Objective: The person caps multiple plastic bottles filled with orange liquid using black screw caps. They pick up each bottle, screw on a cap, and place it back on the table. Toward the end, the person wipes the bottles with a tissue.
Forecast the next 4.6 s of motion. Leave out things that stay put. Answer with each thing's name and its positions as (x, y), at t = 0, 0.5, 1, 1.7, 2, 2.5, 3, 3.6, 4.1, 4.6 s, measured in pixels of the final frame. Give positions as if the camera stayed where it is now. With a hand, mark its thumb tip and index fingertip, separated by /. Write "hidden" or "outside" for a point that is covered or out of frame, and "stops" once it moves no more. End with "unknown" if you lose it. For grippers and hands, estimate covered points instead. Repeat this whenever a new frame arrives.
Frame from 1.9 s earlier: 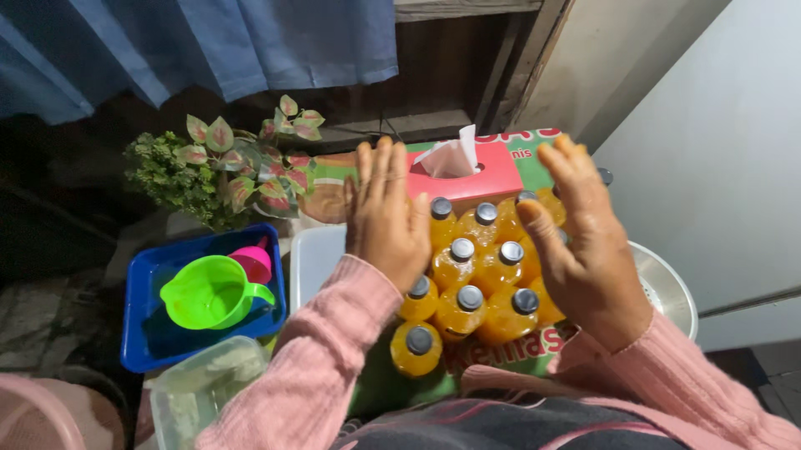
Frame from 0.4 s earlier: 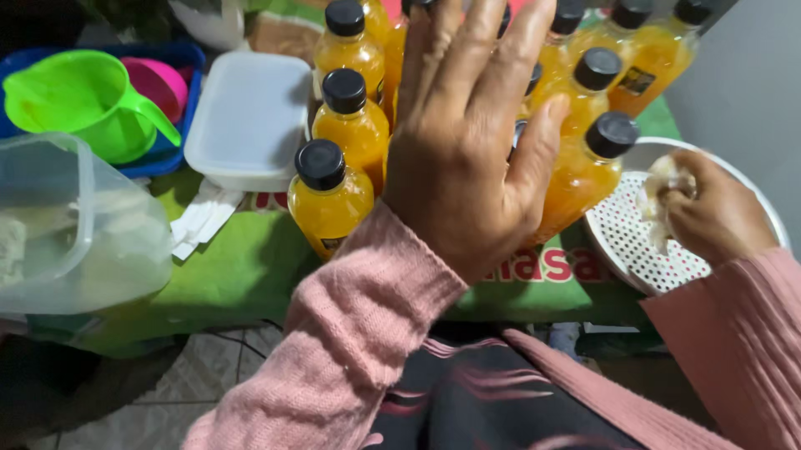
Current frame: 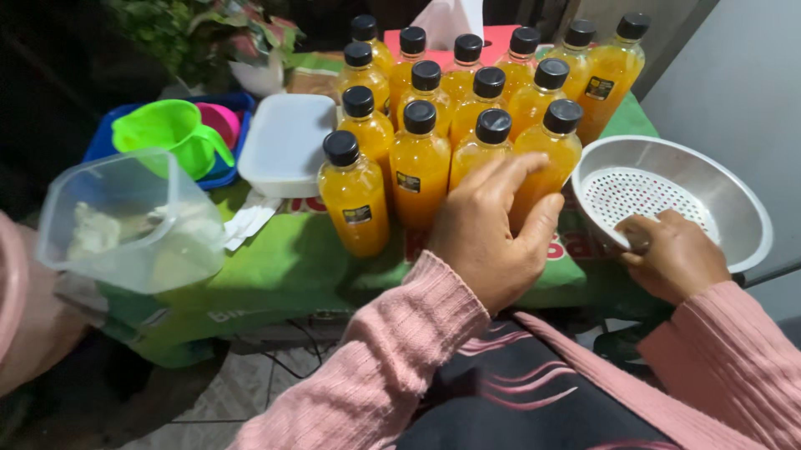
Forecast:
round perforated metal strainer: (666, 202) (630, 70) (116, 191) (208, 86) (245, 107) (254, 108) (244, 122) stops
crumpled stained white tissue: (636, 239) (732, 181) (491, 214) (475, 266) (512, 239) (552, 167) (574, 148) (603, 157) (530, 224) (531, 225)
black-capped bottle of orange juice: (354, 200) (354, 200) (354, 200) (354, 200) (354, 200) (354, 200) (354, 200) (354, 200) (354, 200) (333, 189)
left hand: (552, 201)/(539, 159) (484, 164)/(477, 171) (51, 255)/(54, 216) (195, 106)/(188, 129) (226, 118)/(229, 133) (223, 105)/(191, 91) (534, 162)/(534, 158) (476, 123)/(482, 129) (471, 196)/(469, 198) (354, 196)/(299, 182)
right hand: (618, 259)/(623, 232) (683, 261)/(665, 221) (433, 290)/(431, 174) (455, 320)/(431, 254) (494, 279)/(478, 221) (592, 143)/(563, 114) (648, 118)/(616, 107) (671, 108)/(632, 106) (554, 198)/(536, 156) (543, 226)/(531, 199)

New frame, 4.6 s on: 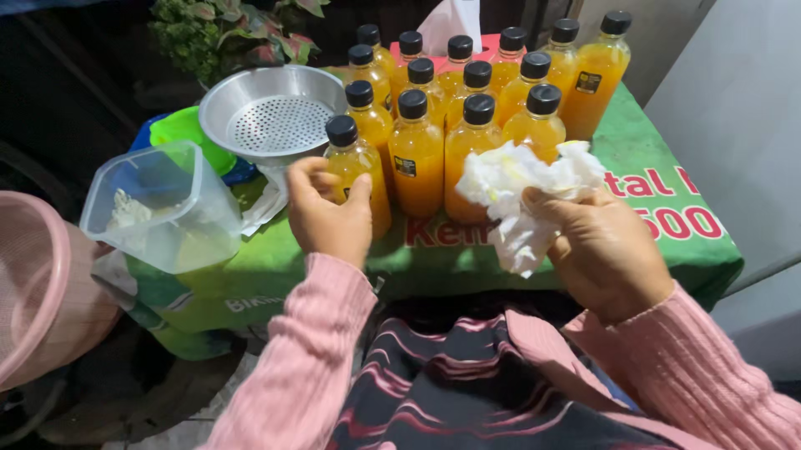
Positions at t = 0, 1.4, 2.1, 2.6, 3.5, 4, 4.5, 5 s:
crumpled stained white tissue: (526, 198) (486, 89) (490, 223) (472, 114) (500, 107) (498, 101) (500, 112) (463, 102)
black-capped bottle of orange juice: (355, 177) (468, 171) (428, 155) (483, 234) (484, 231) (484, 225) (472, 202) (467, 200)
left hand: (373, 179)/(327, 167) (468, 122)/(453, 95) (445, 92)/(426, 73) (486, 177)/(474, 146) (520, 243)/(513, 177) (530, 233)/(509, 165) (521, 217)/(477, 152) (528, 204)/(466, 152)
right hand: (535, 196)/(526, 177) (529, 52)/(497, 21) (497, 193)/(477, 157) (482, 71)/(452, 93) (497, 70)/(470, 91) (492, 74)/(472, 88) (502, 79)/(467, 48) (473, 82)/(466, 59)

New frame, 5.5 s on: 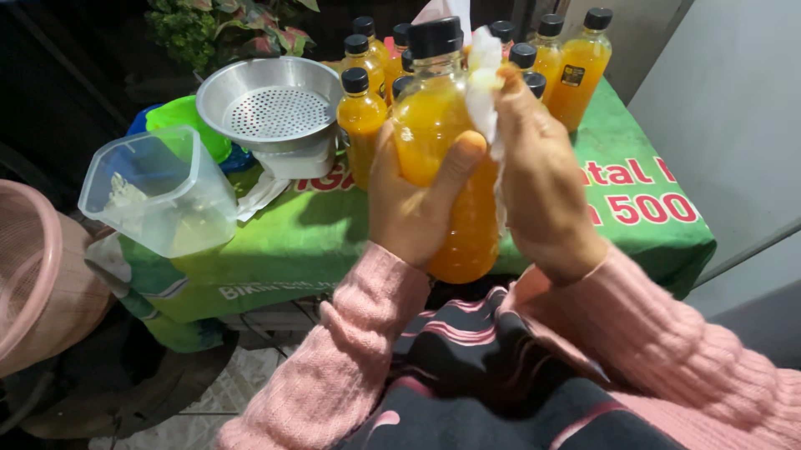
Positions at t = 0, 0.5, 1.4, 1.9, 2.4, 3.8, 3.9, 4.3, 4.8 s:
crumpled stained white tissue: (486, 100) (478, 174) (482, 216) (460, 281) (478, 253) (482, 172) (475, 190) (490, 217) (498, 198)
black-capped bottle of orange juice: (447, 160) (430, 165) (422, 157) (432, 156) (415, 162) (425, 165) (416, 157) (419, 151) (434, 137)
left hand: (478, 145)/(451, 107) (458, 137)/(441, 118) (407, 115)/(428, 106) (443, 135)/(432, 108) (473, 156)/(392, 114) (433, 124)/(406, 95) (419, 120)/(403, 93) (419, 119)/(406, 87) (506, 143)/(395, 80)
right hand: (512, 83)/(469, 65) (492, 160)/(456, 166) (475, 201)/(440, 206) (453, 191)/(412, 209) (479, 196)/(452, 213) (489, 143)/(448, 123) (478, 165)/(443, 150) (457, 195)/(419, 203) (472, 183)/(445, 177)

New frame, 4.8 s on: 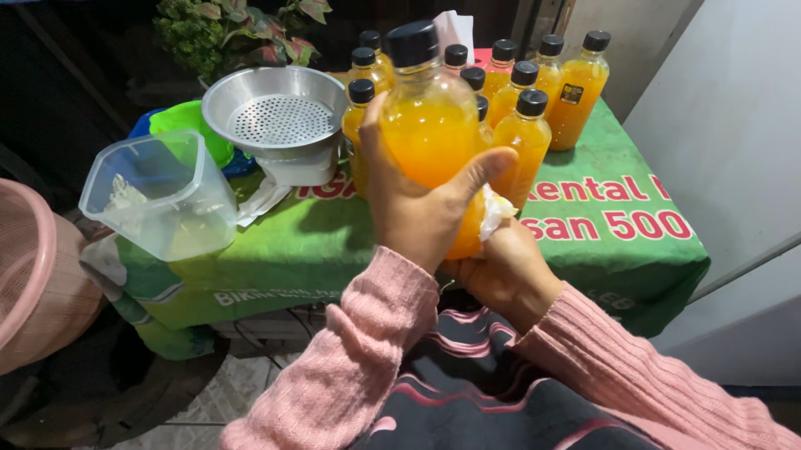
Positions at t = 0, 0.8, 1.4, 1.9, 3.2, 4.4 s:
crumpled stained white tissue: (493, 210) (486, 125) (477, 206) (456, 247) (510, 211) (598, 184)
black-capped bottle of orange juice: (433, 150) (444, 179) (422, 166) (417, 161) (487, 173) (606, 157)
left hand: (503, 157)/(396, 95) (484, 196)/(431, 115) (459, 177)/(408, 99) (460, 166)/(399, 98) (488, 187)/(468, 109) (547, 184)/(508, 133)
right hand: (469, 195)/(441, 189) (502, 75)/(453, 86) (453, 221)/(438, 199) (434, 201)/(399, 214) (468, 234)/(492, 123) (565, 178)/(633, 139)

